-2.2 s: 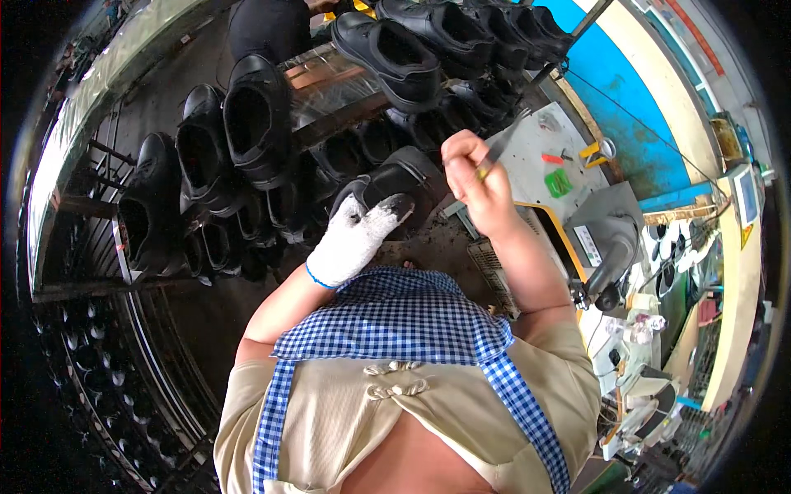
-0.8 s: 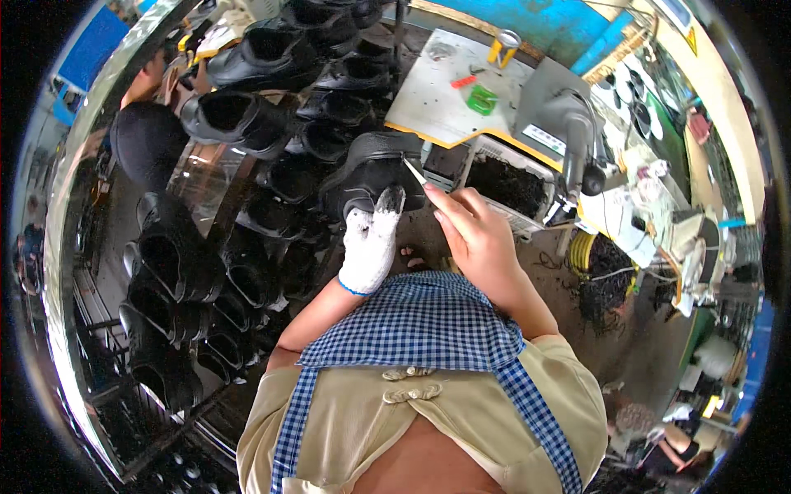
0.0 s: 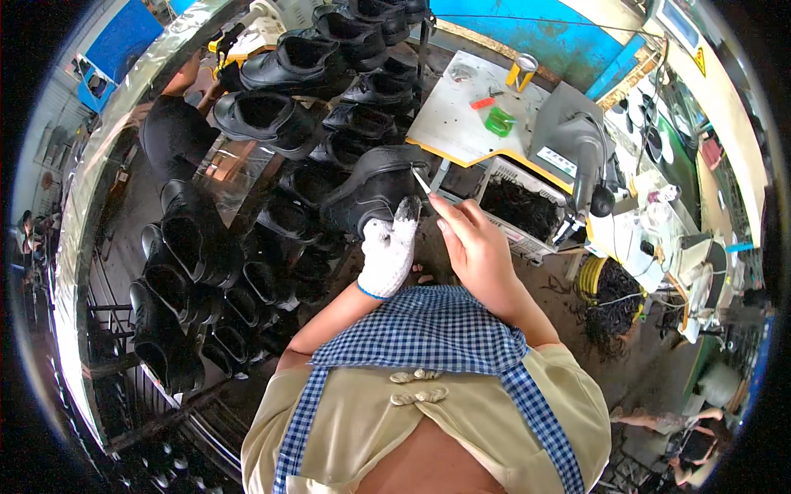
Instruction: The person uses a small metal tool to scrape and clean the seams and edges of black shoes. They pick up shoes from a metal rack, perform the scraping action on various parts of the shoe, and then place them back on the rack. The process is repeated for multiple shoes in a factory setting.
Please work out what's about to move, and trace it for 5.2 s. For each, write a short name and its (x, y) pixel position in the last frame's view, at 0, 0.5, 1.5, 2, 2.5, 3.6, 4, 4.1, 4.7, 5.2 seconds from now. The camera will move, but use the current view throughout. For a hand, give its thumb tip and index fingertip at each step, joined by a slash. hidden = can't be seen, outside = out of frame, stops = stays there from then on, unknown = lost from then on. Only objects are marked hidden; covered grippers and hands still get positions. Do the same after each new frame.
small metal scraping tool: (425, 186) (429, 158) hidden hidden hidden hidden hidden hidden hidden (373, 158)
black lace-up shoe: (374, 190) (380, 203) (422, 214) (443, 190) (358, 229) (364, 254) (306, 207) (303, 207) (233, 168) (233, 168)
left hand: (407, 223)/(404, 202) (412, 231)/(409, 216) (429, 246)/(422, 247) (399, 222)/(393, 179) (360, 217)/(345, 163) (370, 242)/(369, 187) (230, 191)/(223, 175) (245, 195)/(215, 185) (281, 229)/(256, 196) (320, 148)/(323, 99)
right hand: (441, 227)/(434, 197) (441, 193)/(437, 165) (478, 202)/(474, 191) (510, 232)/(453, 219) (439, 209)/(434, 196) (420, 203)/(429, 192) (398, 237)/(385, 223) (387, 226)/(371, 232) (299, 192)/(286, 211) (359, 175)/(352, 161)

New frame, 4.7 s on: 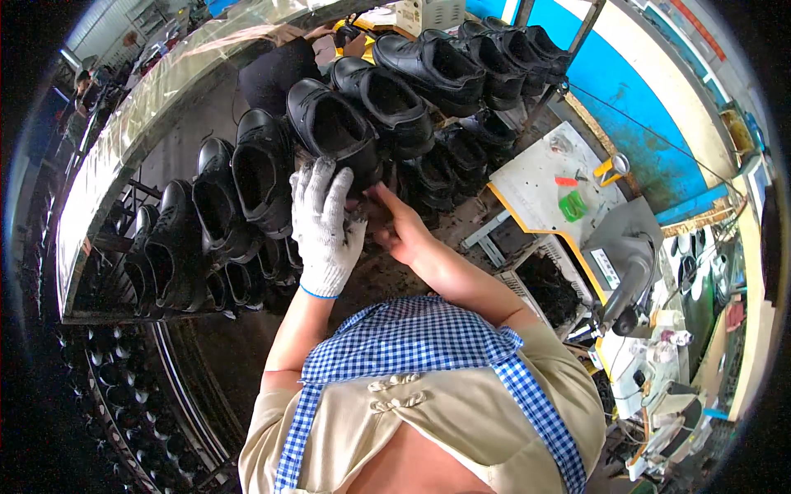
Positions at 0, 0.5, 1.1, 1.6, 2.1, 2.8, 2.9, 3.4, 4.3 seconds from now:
small metal scraping tool: hidden (462, 190) (479, 224) (498, 270) hidden hidden hidden hidden (469, 276)
black lace-up shoe: (383, 105) (383, 105) (493, 226) (473, 221) (469, 217) (490, 208) (495, 212) (464, 231) (433, 280)
left hand: (356, 215)/(353, 175) (430, 161)/(457, 120) (478, 201)/(494, 199) (479, 244)/(491, 220) (477, 246)/(487, 221) (473, 307)/(489, 286) (474, 310)/(495, 290) (442, 219)/(430, 163) (460, 272)/(477, 222)
right hand: (382, 186)/(361, 196) (445, 200)/(441, 181) (492, 253)/(528, 184) (506, 240)/(510, 230) (512, 225)/(522, 216) (513, 275)/(500, 261) (525, 276)/(502, 258) (496, 258)/(471, 253) (497, 261)/(503, 255)

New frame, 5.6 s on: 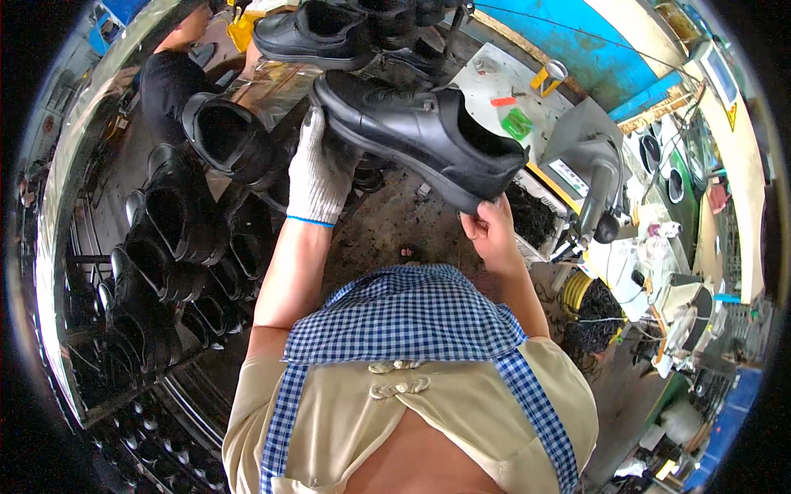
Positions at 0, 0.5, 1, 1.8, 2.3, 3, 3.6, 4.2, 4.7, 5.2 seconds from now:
small metal scraping tool: hidden hidden hidden (422, 75) hidden hidden hidden (459, 169) hidden hidden
black lace-up shoe: (418, 136) (343, 102) (274, 85) (265, 88) stops
black lace-up shoe: (314, 36) (314, 36) (314, 36) (330, 31) (448, 153) (393, 177) (379, 184) (383, 186) (388, 182) (394, 185)
left hand: (316, 111)/(326, 97) (328, 170)/(329, 141) (345, 174)/(349, 156) (376, 61)/(368, 34) (416, 130)/(435, 118) (419, 201)/(417, 169) (414, 207)/(411, 176) (423, 207)/(418, 181) (420, 208)/(415, 180) (426, 215)/(418, 198)
right hand: (476, 203)/(470, 179) (410, 154)/(405, 140) (310, 123)/(321, 88) (386, 97)/(402, 69) (460, 171)/(464, 96) (429, 165)/(446, 138) (440, 152)/(444, 154) (445, 161)/(451, 150) (439, 175)/(438, 162) (449, 171)/(459, 170)

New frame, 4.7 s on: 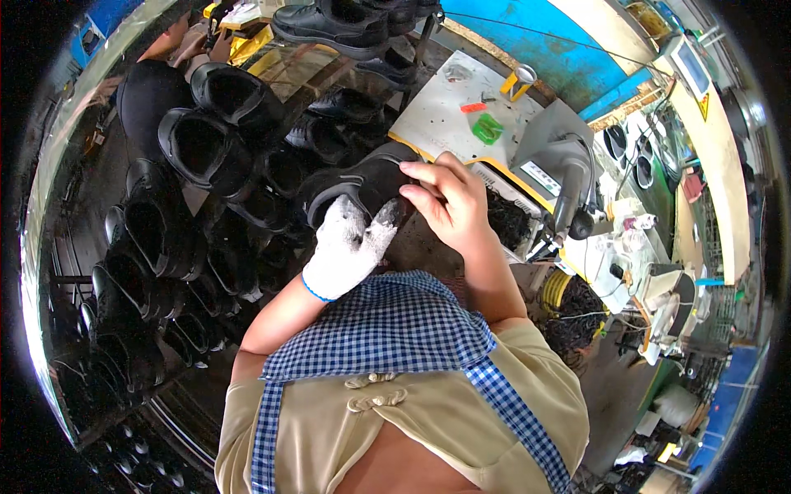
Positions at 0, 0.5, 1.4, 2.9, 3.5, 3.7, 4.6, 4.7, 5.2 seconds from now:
small metal scraping tool: hidden hidden (462, 171) (457, 182) (447, 181) (442, 178) stops
black lace-up shoe: (361, 189) (367, 192) (359, 194) (379, 159) (363, 162) stops
left hand: (394, 214)/(388, 187) (400, 221)/(391, 205) (399, 215)/(395, 199) (406, 198)/(417, 171) (394, 201)/(400, 176) (397, 202)/(402, 177) (400, 193)/(405, 175) stops
right hand: (411, 181)/(409, 168) (420, 177)/(431, 175) (429, 169)/(429, 171) (463, 223)/(465, 190) (453, 222)/(455, 189) (449, 219)/(450, 186) stops

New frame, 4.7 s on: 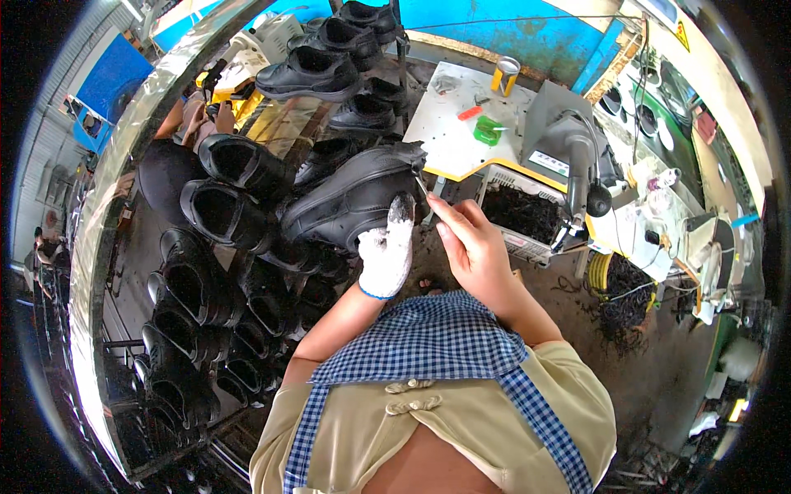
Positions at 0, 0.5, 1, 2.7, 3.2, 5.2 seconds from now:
small metal scraping tool: (425, 191) (425, 193) (427, 191) (434, 145) (464, 186) hidden
black lace-up shoe: (355, 196) (354, 197) (356, 201) (390, 222) (417, 218) (434, 165)
left hand: (402, 216)/(402, 198) (404, 215)/(401, 198) (407, 217)/(406, 200) (416, 231)/(419, 223) (397, 211)/(412, 197) (346, 203)/(354, 189)
right hand: (443, 229)/(432, 197) (442, 230)/(433, 199) (441, 225)/(433, 195) (443, 180)/(439, 150) (446, 214)/(446, 184) (508, 146)/(500, 149)

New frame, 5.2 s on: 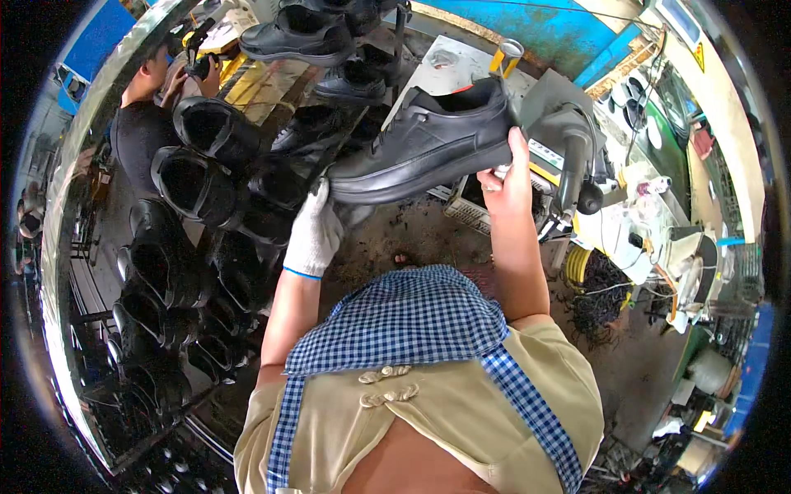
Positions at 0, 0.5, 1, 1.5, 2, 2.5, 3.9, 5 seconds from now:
small metal scraping tool: hidden hidden hidden (315, 89) (354, 42) (501, 78) (451, 165) hidden
black lace-up shoe: (426, 146) (388, 187) (364, 113) (256, 80) stops
black lace-up shoe: (298, 37) (298, 37) (298, 37) (298, 37) (299, 39) (411, 87) (370, 197) (378, 210)
left hand: (324, 178)/(334, 162) (341, 205)/(311, 146) (333, 154)/(303, 128) (332, 186)/(317, 161) (348, 197)/(347, 177) (351, 191)/(333, 153) (396, 229)/(399, 207) (336, 192)/(305, 152)
right hand: (507, 132)/(497, 134) (449, 237)/(462, 174) (416, 189)/(420, 155) (295, 108)/(306, 86) (317, 69)/(353, 38) (429, 128)/(473, 70) (441, 183)/(427, 172) (453, 217)/(414, 221)

